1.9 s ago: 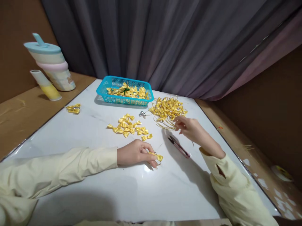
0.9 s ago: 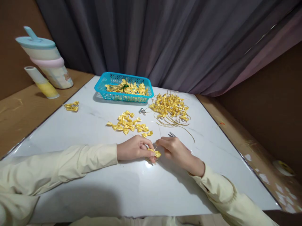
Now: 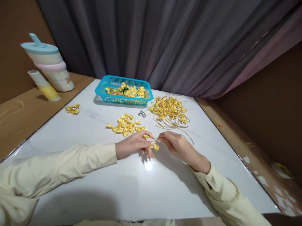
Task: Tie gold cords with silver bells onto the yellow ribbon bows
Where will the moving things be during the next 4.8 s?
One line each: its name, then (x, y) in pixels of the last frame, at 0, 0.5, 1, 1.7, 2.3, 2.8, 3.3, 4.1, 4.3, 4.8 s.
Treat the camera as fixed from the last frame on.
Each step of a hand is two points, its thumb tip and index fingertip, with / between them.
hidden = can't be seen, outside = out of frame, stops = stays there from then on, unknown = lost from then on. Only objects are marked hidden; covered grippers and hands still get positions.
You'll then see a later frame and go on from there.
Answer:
pink-handled thread snips: (173, 139) (176, 141) (179, 144) (165, 143) (158, 140) (157, 139) (158, 138) (174, 140) (171, 142) hidden
yellow ribbon bow with gold cord and bell: (154, 146) (156, 154) (150, 141) (148, 135) (148, 134) (150, 134) (150, 133) (149, 134) (148, 135) (147, 130)
left hand: (158, 142)/(153, 142) (157, 149)/(156, 152) (153, 136)/(154, 138) (150, 131)/(153, 132) (149, 131)/(154, 131) (149, 130)/(152, 131) (150, 130)/(151, 130) (149, 128)/(149, 128) (149, 128)/(149, 128) (149, 119)/(149, 122)
right hand: (163, 138)/(159, 140) (155, 139)/(154, 143) (179, 145)/(181, 147) (163, 147)/(164, 143) (155, 141)/(155, 144) (153, 138)/(156, 147) (153, 138)/(153, 142) (169, 140)/(169, 141) (169, 142)/(169, 142) (146, 132)/(148, 138)

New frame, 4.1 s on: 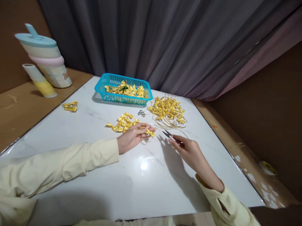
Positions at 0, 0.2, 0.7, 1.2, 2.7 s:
left hand: (150, 128)/(150, 127) (150, 128)/(150, 127) (151, 119)/(151, 121) (149, 125)/(152, 131) (150, 128)/(147, 126)
right hand: (169, 140)/(168, 141) (168, 142)/(168, 142) (148, 131)/(148, 137) (150, 129)/(147, 132) (155, 124)/(149, 113)

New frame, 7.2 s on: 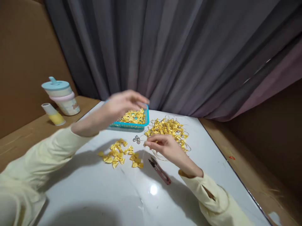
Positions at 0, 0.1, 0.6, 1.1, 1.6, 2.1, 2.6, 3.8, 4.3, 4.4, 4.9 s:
needle with thin yellow thread: (145, 142) (148, 142) (153, 157) (153, 157) (154, 151) (153, 154) (151, 162) (154, 152) (153, 149) stops
left hand: (144, 115)/(148, 112) (149, 133)/(153, 132) (156, 155)/(151, 167) (156, 156)/(148, 164) (152, 148)/(153, 154) (150, 155)/(156, 158) (152, 171)/(146, 174) (150, 153)/(150, 155) (152, 149)/(149, 154) (152, 148)/(150, 153) (153, 145)/(149, 151)
right hand: (145, 142)/(145, 146) (150, 145)/(149, 150) (165, 154)/(158, 136) (160, 155)/(158, 161) (151, 154)/(155, 169) (150, 156)/(157, 172) (149, 164)/(160, 180) (154, 160)/(149, 160) (156, 154)/(147, 150) stops

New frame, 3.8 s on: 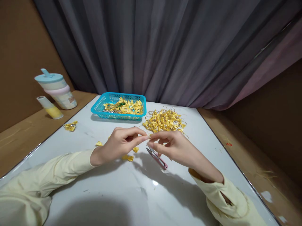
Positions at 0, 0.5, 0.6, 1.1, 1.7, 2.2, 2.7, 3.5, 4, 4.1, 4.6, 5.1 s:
needle with thin yellow thread: (150, 137) (148, 134) (148, 133) (148, 132) (147, 133) (146, 131) (146, 134) (148, 139) stops
left hand: (146, 138)/(146, 140) (147, 134)/(146, 140) (147, 132)/(146, 138) (148, 130)/(145, 137) (144, 137)/(145, 134) (139, 140)/(146, 134) (143, 140)/(145, 139) (149, 139)/(147, 143) (149, 137)/(148, 142) (149, 138)/(148, 142) (149, 140)/(149, 142) (148, 138)/(151, 141)
right hand: (150, 144)/(145, 146) (152, 138)/(143, 136) (152, 138)/(143, 134) (153, 139)/(143, 134) (154, 138)/(142, 137) (151, 140)/(143, 135) (150, 138)/(142, 138) (148, 140)/(143, 142) (155, 143)/(151, 144) (155, 143)/(150, 144) (158, 144)/(153, 147) (156, 144)/(154, 148)

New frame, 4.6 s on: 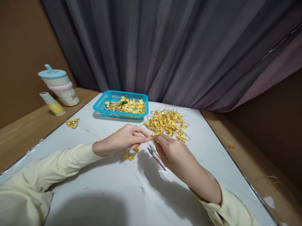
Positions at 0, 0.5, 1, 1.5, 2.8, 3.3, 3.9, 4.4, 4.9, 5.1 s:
needle with thin yellow thread: (151, 138) (152, 138) (151, 140) (150, 139) (149, 140) (149, 140) (148, 140) (148, 140) (146, 138) (144, 135)
left hand: (151, 140)/(151, 141) (150, 138)/(153, 141) (151, 140)/(152, 145) (150, 135)/(152, 135) (149, 135)/(153, 135) (149, 134)/(153, 134) (148, 132)/(151, 132) (146, 133)/(151, 130) (140, 129)/(146, 120) (142, 130)/(147, 125)
right hand: (160, 144)/(154, 147) (158, 145)/(155, 149) (153, 142)/(154, 149) (153, 142)/(150, 150) (152, 145)/(149, 150) (151, 148)/(148, 152) (154, 148)/(150, 153) (155, 148)/(154, 154) (158, 148)/(153, 152) (153, 146)/(146, 140)

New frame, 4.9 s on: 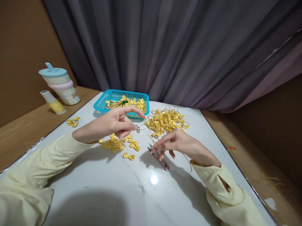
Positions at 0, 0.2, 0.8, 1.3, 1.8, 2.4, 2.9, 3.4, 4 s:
pink-handled thread snips: (159, 159) (159, 159) (159, 159) (159, 159) (160, 159) (161, 159) (169, 157) (162, 161) (161, 162)
needle with thin yellow thread: (145, 137) (144, 134) (142, 142) (142, 142) (157, 162) (155, 155) (153, 159) (154, 159) (154, 161)
left hand: (139, 128)/(145, 119) (142, 129)/(147, 123) (145, 130)/(149, 128) (143, 129)/(148, 127) (154, 162)/(153, 168) (154, 155)/(154, 161) (155, 158)/(153, 163) (154, 158)/(155, 162) (156, 160)/(154, 166)
right hand: (158, 148)/(153, 151) (152, 145)/(146, 140) (142, 156)/(139, 163) (145, 158)/(140, 162) (159, 166)/(160, 176) (159, 161)/(162, 161) (171, 155)/(168, 160) (161, 164)/(159, 170) (160, 163)/(157, 171)

